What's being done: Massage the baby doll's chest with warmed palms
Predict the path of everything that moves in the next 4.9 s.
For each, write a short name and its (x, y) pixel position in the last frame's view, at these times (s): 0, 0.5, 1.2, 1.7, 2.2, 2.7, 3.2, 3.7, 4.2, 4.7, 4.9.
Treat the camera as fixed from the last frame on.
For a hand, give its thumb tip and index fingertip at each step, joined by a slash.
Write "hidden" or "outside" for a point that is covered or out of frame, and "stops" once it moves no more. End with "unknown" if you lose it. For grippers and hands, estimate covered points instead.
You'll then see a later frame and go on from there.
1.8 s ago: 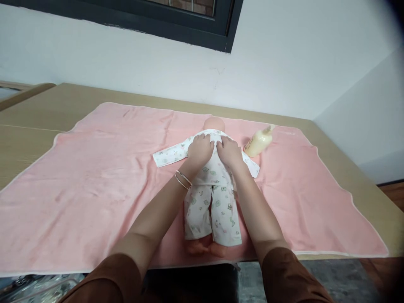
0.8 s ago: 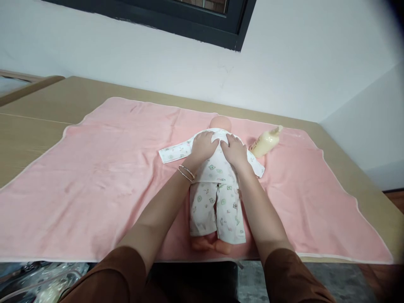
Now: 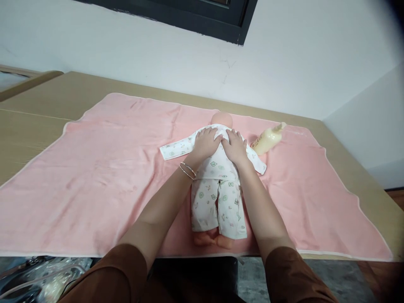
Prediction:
left hand: (220, 135)/(218, 130) (219, 135)/(218, 129) (219, 135)/(218, 129) (219, 141)/(220, 144) (217, 145)/(217, 145) (223, 138)/(218, 137) (221, 137)/(217, 128) (219, 144)/(220, 149) (218, 138)/(219, 140) stops
right hand: (223, 138)/(225, 130) (224, 138)/(225, 130) (224, 138)/(225, 130) (225, 140)/(224, 142) (225, 141)/(223, 138) (227, 138)/(224, 133) (226, 138)/(225, 130) (225, 141)/(225, 148) (228, 139)/(225, 146) (227, 139)/(224, 135) (227, 138)/(224, 133)

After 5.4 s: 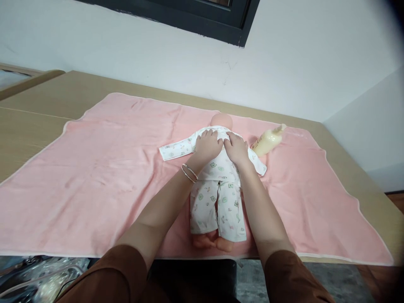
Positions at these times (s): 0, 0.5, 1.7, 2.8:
left hand: (219, 139)/(218, 134) (219, 139)/(218, 132) (217, 131)/(215, 126) (261, 116)/(280, 122)
right hand: (226, 139)/(225, 133) (226, 139)/(228, 130) (225, 138)/(227, 125) (271, 131)/(272, 117)

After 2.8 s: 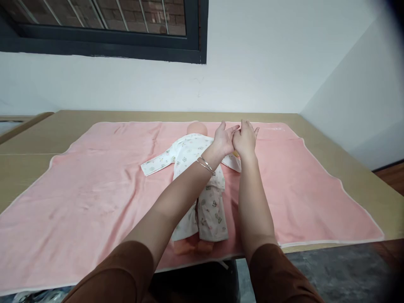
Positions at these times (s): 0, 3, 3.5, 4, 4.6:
right hand: (238, 131)/(238, 118) (160, 179)/(137, 141) (192, 149)/(166, 127) (198, 155)/(190, 136) (193, 147)/(190, 142)

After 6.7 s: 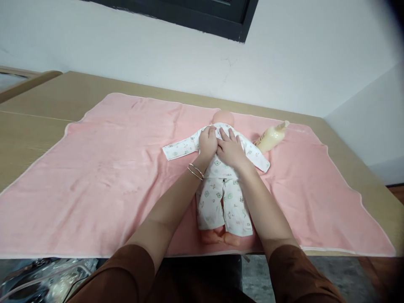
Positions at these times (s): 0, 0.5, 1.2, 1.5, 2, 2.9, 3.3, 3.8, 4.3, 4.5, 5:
left hand: (211, 127)/(218, 132) (218, 134)/(219, 126) (222, 135)/(223, 131) (223, 138)/(225, 141) (224, 139)/(225, 141) (220, 134)/(222, 129) (221, 134)/(220, 129) (221, 143)/(224, 143) (223, 138)/(221, 138) (224, 140)/(223, 140) (226, 142)/(226, 145)
right hand: (216, 146)/(213, 135) (225, 137)/(229, 128) (227, 136)/(230, 131) (226, 138)/(224, 132) (227, 138)/(226, 144) (228, 134)/(228, 129) (227, 135)/(229, 129) (228, 139)/(225, 146) stops

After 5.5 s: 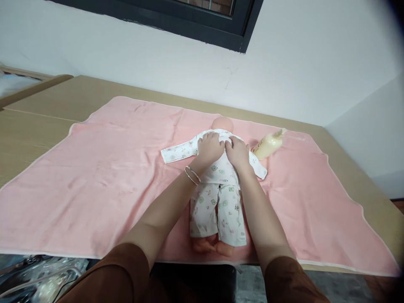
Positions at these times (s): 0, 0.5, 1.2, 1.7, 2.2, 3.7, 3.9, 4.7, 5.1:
left hand: (220, 142)/(220, 138) (221, 142)/(219, 137) (222, 144)/(222, 138) (222, 141)/(219, 136) (222, 141)/(218, 136) (216, 132)/(221, 134) (217, 133)/(221, 134) (222, 133)/(226, 132) (245, 137)/(266, 145)
right hand: (227, 141)/(226, 138) (227, 142)/(226, 137) (228, 144)/(223, 145) (227, 140)/(225, 137) (228, 142)/(226, 138) (221, 143)/(221, 134) (223, 143)/(224, 133) (226, 138)/(222, 131) (281, 127)/(282, 112)

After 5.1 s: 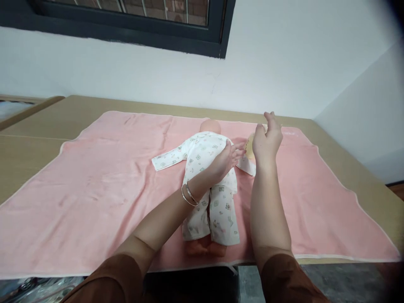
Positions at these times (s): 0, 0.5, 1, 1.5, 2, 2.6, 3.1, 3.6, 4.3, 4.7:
left hand: (227, 138)/(249, 143) (242, 126)/(261, 126) (220, 140)/(230, 142) (208, 121)/(231, 120) unknown
right hand: (261, 124)/(262, 110) (256, 132)/(256, 123) (256, 126)/(255, 114) (210, 131)/(210, 117) (241, 121)/(225, 110) (219, 130)/(209, 115) (193, 141)/(191, 124) (205, 145)/(200, 139) (214, 142)/(215, 138) (207, 146)/(204, 139)

